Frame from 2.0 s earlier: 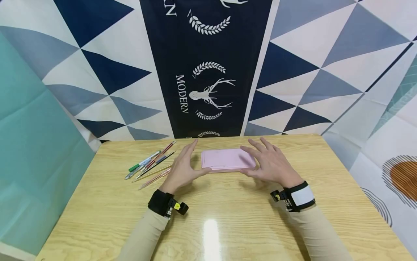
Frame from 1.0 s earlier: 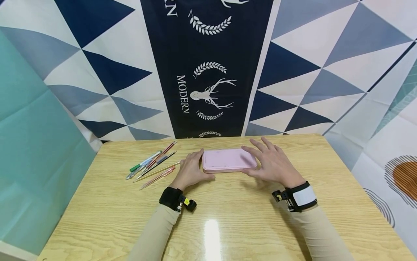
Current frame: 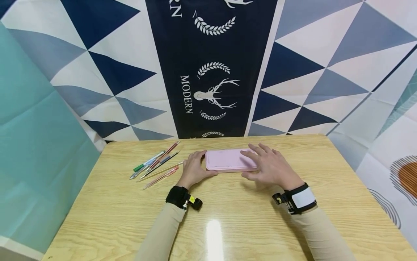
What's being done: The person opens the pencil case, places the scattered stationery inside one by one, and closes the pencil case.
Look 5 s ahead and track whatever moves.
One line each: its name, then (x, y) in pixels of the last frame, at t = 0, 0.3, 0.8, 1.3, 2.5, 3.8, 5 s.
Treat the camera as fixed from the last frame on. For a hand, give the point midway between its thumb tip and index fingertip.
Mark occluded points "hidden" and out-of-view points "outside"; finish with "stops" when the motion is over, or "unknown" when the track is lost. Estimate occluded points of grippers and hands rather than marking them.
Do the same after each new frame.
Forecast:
right hand: (249, 163) (248, 162) (247, 156) (243, 159) (238, 161) (232, 160) (232, 160)

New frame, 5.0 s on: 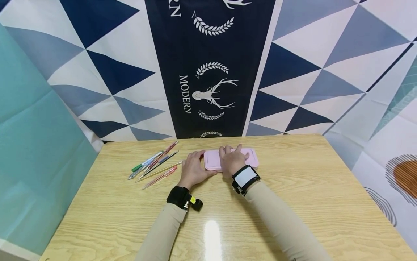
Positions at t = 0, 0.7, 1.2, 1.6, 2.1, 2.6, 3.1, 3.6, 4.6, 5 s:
right hand: (230, 160) (230, 160) (231, 161) (229, 160) (235, 160) (233, 160) (236, 158) (235, 148) (237, 138) (237, 137)

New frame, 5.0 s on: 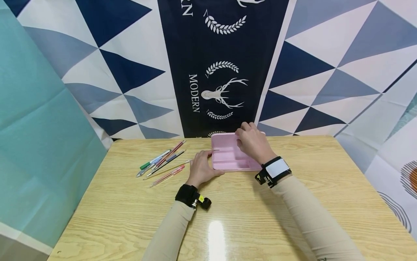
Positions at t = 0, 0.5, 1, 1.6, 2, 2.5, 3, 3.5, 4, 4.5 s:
right hand: (245, 137) (243, 134) (242, 133) (241, 133) (241, 133) (241, 132) (241, 130) (249, 131) (259, 132) (269, 130)

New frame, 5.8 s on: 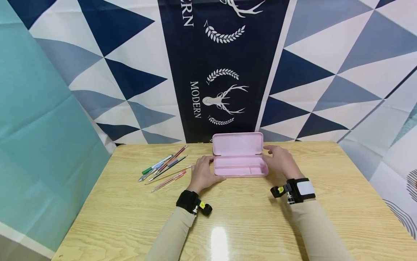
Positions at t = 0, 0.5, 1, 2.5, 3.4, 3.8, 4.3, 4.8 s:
right hand: (270, 152) (268, 155) (266, 159) (268, 160) stops

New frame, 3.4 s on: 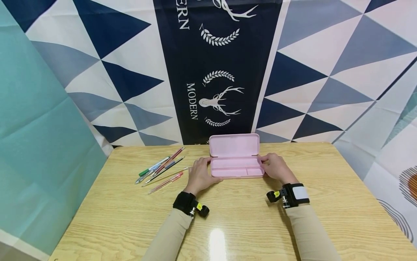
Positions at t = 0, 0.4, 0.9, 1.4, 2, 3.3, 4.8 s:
left hand: (224, 168) (224, 168) (224, 168) (225, 166) (223, 159) (210, 157) (181, 159)

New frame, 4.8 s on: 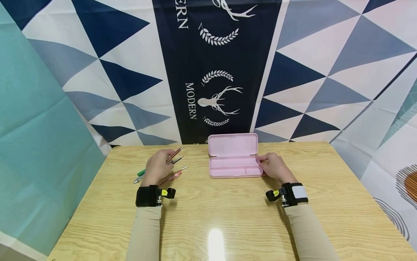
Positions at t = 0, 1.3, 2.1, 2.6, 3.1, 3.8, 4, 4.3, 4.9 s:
left hand: (180, 158) (175, 161) (173, 163) (173, 164) (174, 165) (176, 164) (176, 164) (176, 162) (176, 159)

